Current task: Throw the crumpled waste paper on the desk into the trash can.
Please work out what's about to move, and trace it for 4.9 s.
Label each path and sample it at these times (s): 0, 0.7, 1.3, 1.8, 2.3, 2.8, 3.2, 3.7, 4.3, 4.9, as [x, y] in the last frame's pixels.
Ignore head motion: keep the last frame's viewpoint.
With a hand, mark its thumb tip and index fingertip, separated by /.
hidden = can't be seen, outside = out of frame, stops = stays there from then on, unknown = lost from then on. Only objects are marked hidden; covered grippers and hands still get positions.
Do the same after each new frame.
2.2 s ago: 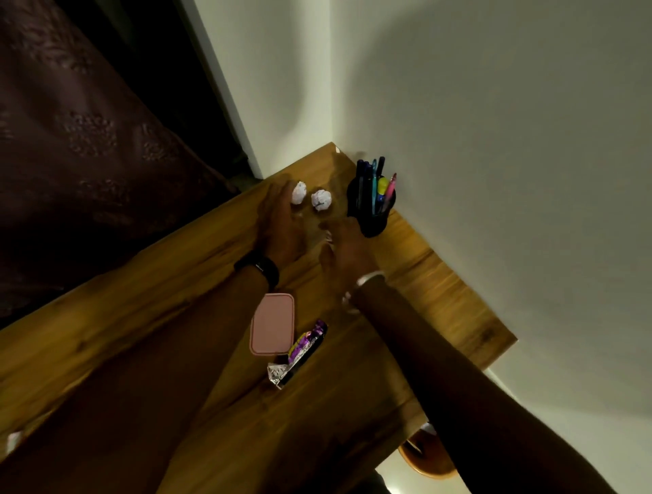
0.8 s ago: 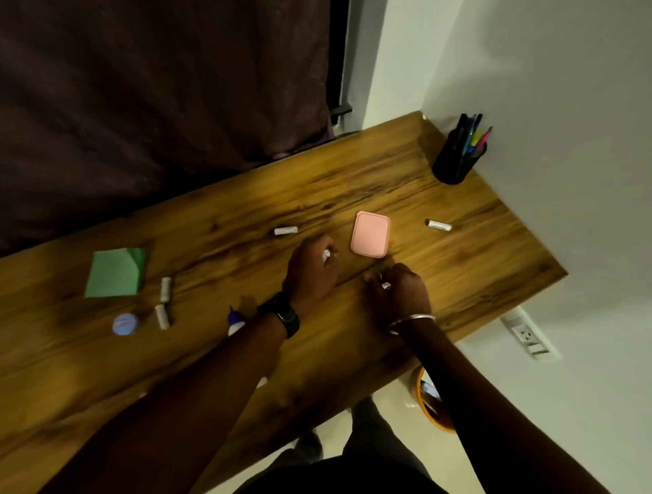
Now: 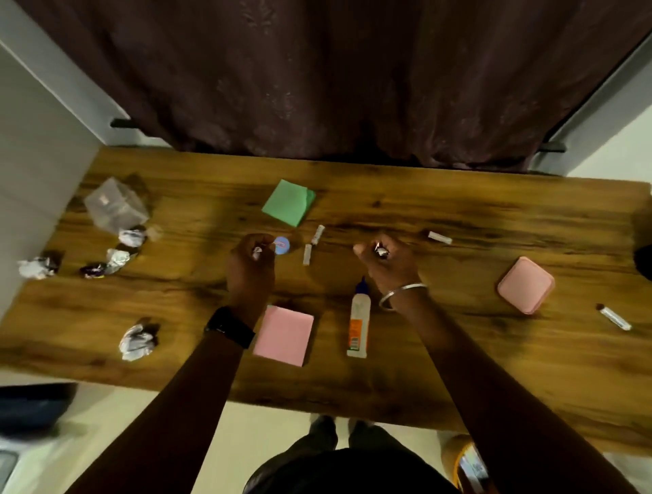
crumpled purple and silver wrapper: [107, 265] [107, 265] [114, 260] hidden hidden hidden hidden hidden [476, 481] outside
crumpled white paper ball: [131, 237] [131, 237] [113, 238] [130, 245] [119, 300] hidden hidden hidden hidden hidden
crumpled white paper ball: [38, 268] [38, 268] [38, 268] [38, 268] [64, 282] [91, 296] [120, 333] [236, 348] [491, 452] outside
large crumpled white paper ball: [137, 342] [137, 342] [137, 342] [137, 342] [137, 342] [143, 345] [174, 326] [294, 325] [498, 452] outside
left hand: [270, 246]/[274, 242] [198, 262]/[208, 266] [103, 283]/[97, 249] [94, 273]/[97, 268] [45, 271]/[51, 265] [88, 297]/[91, 293] [127, 332]/[127, 328] [254, 347]/[258, 347] [525, 469]/[520, 460] outside
right hand: [356, 243]/[364, 254] [299, 233]/[287, 232] [134, 251]/[108, 233] [116, 256]/[120, 245] [109, 311]/[96, 309] [121, 372]/[131, 342] [154, 350]/[158, 344] [263, 353]/[271, 349] outside outside

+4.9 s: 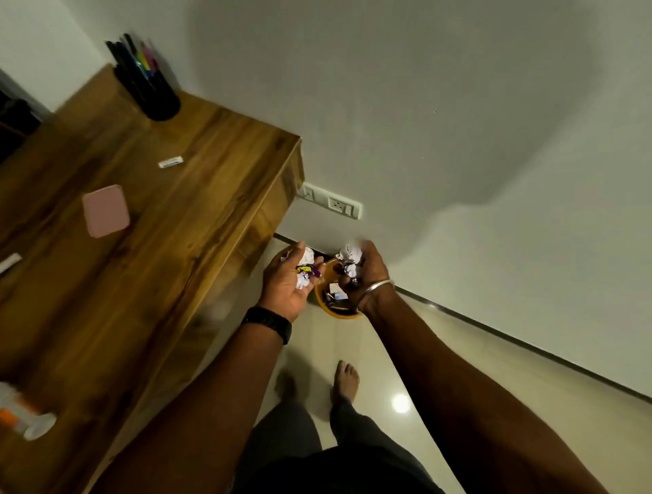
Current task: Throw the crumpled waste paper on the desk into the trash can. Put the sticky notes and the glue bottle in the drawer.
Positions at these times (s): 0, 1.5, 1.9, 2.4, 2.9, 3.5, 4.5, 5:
large crumpled white paper ball: [349, 254] [342, 286] [342, 286] [342, 286] [342, 286] hidden hidden hidden
left hand: [308, 248]/[308, 251] [322, 260]/[330, 274] [312, 254]/[329, 266] [224, 224]/[249, 230] [34, 324]/[25, 323] outside outside outside
right hand: [349, 245]/[348, 255] [381, 280]/[364, 283] [374, 259]/[357, 270] [296, 191]/[281, 200] [52, 235]/[46, 248] outside outside outside

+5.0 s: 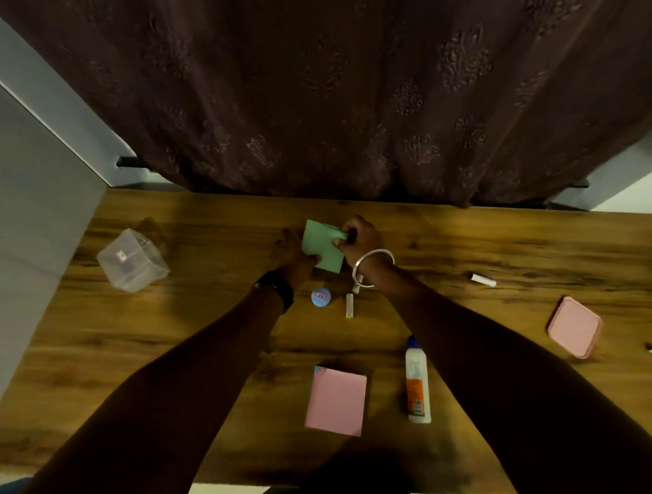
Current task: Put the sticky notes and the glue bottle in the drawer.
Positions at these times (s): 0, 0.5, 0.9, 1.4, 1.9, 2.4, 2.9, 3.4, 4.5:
green sticky note pad: [324, 245] [329, 274] [330, 360] [337, 393] [349, 392] [446, 345] [422, 322] [387, 354] [359, 392]
pink sticky note pad: [336, 401] [336, 401] [336, 401] hidden hidden hidden [455, 314] hidden hidden
white glue bottle with blue cap: [417, 381] [417, 381] [417, 381] [417, 381] [417, 381] [417, 381] [417, 381] [417, 386] [344, 349]
left hand: [320, 258]/[284, 229] [314, 285]/[314, 288] [311, 375]/[299, 380] [338, 407]/[324, 378] [349, 387]/[348, 378] [453, 344]/[453, 338] [426, 319]/[426, 308] [388, 337]/[384, 340] [366, 389]/[354, 378]
right hand: [336, 243]/[343, 235] [347, 277]/[350, 258] [353, 382]/[353, 361] [354, 401]/[373, 385] [368, 408]/[387, 399] [537, 363]/[544, 367] [535, 340]/[540, 339] [422, 366]/[428, 360] [352, 330]/[355, 332]

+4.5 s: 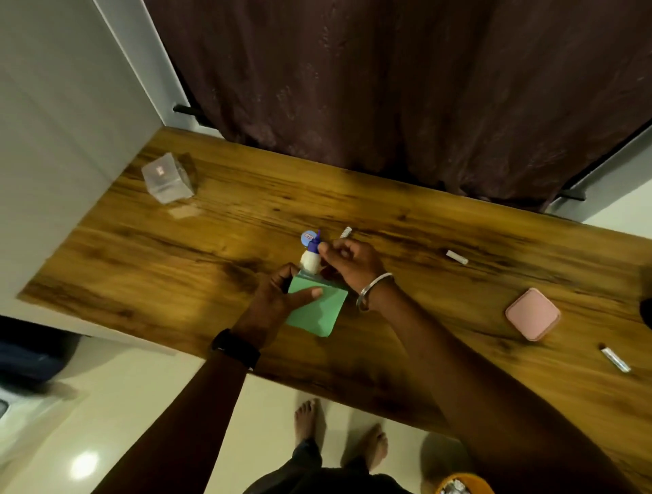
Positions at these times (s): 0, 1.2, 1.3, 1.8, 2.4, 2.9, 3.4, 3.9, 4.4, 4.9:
green sticky note pad: [316, 305] [238, 428] [221, 455] [182, 429] [192, 404] outside outside outside [223, 479] [252, 473]
pink sticky note pad: hidden [286, 370] [273, 395] [228, 391] hidden hidden hidden outside hidden hidden
white glue bottle with blue cap: [311, 263] [254, 348] [240, 366] [174, 396] [188, 371] [163, 443] outside [238, 480] [262, 488] [280, 493]
small round blue container: [309, 238] [307, 368] [300, 400] [285, 426] [281, 411] [262, 482] outside hidden hidden hidden
wooden desk drawer: hidden [207, 353] [207, 353] [207, 353] [197, 357] [162, 400] [139, 429] stops
left hand: [319, 294]/[312, 286] [251, 371]/[255, 364] [235, 391]/[241, 379] [192, 396]/[209, 391] [202, 377]/[226, 365] [173, 456]/[195, 445] outside [180, 464]/[196, 459] [248, 439]/[249, 425] [261, 461]/[276, 414]
right hand: [320, 249]/[324, 256] [304, 347]/[296, 355] [293, 374]/[287, 381] [281, 409]/[284, 412] [279, 395]/[281, 392] [256, 461]/[261, 458] outside [242, 446]/[255, 447] [288, 432]/[296, 419] [273, 440]/[286, 430]

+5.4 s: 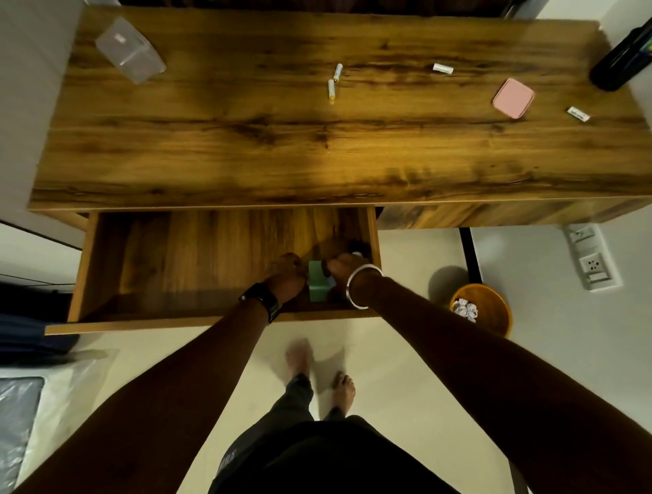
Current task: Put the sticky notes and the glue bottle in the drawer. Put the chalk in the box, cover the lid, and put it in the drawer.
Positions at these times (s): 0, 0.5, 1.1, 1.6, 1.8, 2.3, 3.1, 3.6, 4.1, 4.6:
wooden desk drawer: [222, 270] [222, 270] [231, 266] [230, 231] [231, 221] [240, 213] hidden hidden hidden hidden
white chalk piece: [578, 114] [578, 114] [578, 114] [578, 114] [578, 114] [578, 114] [578, 114] [573, 108] [555, 99] hidden
left hand: [301, 271]/[299, 264] [287, 279]/[281, 280] [266, 312]/[243, 247] [272, 235]/[257, 182] [270, 218]/[267, 183] [286, 209]/[276, 181] [485, 110]/[480, 84] [554, 114]/[557, 94] [527, 96]/[526, 77] [418, 71]/[412, 54]
right hand: [332, 283]/[329, 269] [333, 272]/[336, 271] [325, 311]/[325, 244] [322, 241]/[328, 185] [323, 219]/[327, 184] [321, 204]/[331, 178] [514, 114]/[531, 89] [578, 118]/[585, 106] [567, 104]/[564, 89] [446, 76]/[444, 59]

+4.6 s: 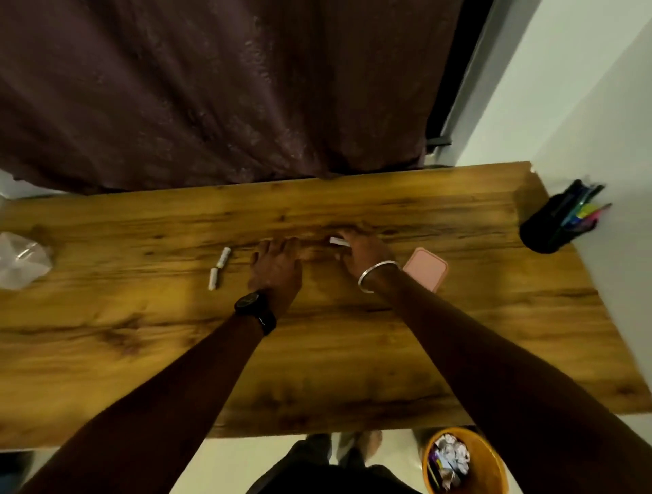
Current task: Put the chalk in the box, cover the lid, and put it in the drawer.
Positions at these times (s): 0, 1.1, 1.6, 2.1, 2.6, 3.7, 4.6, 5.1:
white chalk piece: [339, 241] [297, 249] [210, 264] [102, 267] [45, 254] [280, 280] [262, 252] hidden
white chalk piece: [223, 257] [227, 255] hidden hidden hidden hidden [238, 259] hidden
clear plastic box: [21, 261] [21, 261] [21, 261] [21, 261] [7, 260] [241, 270] stops
left hand: [298, 262]/[294, 240] [216, 267]/[217, 258] [139, 269]/[152, 280] [27, 292]/[14, 284] outside [190, 238]/[189, 276] [249, 254]/[245, 253] [219, 257]/[230, 234]
right hand: [339, 255]/[340, 233] [295, 253]/[290, 250] [208, 273]/[195, 273] [79, 280]/[84, 277] [9, 263]/[28, 258] [263, 284]/[258, 278] [255, 253]/[255, 252] [303, 246]/[296, 241]

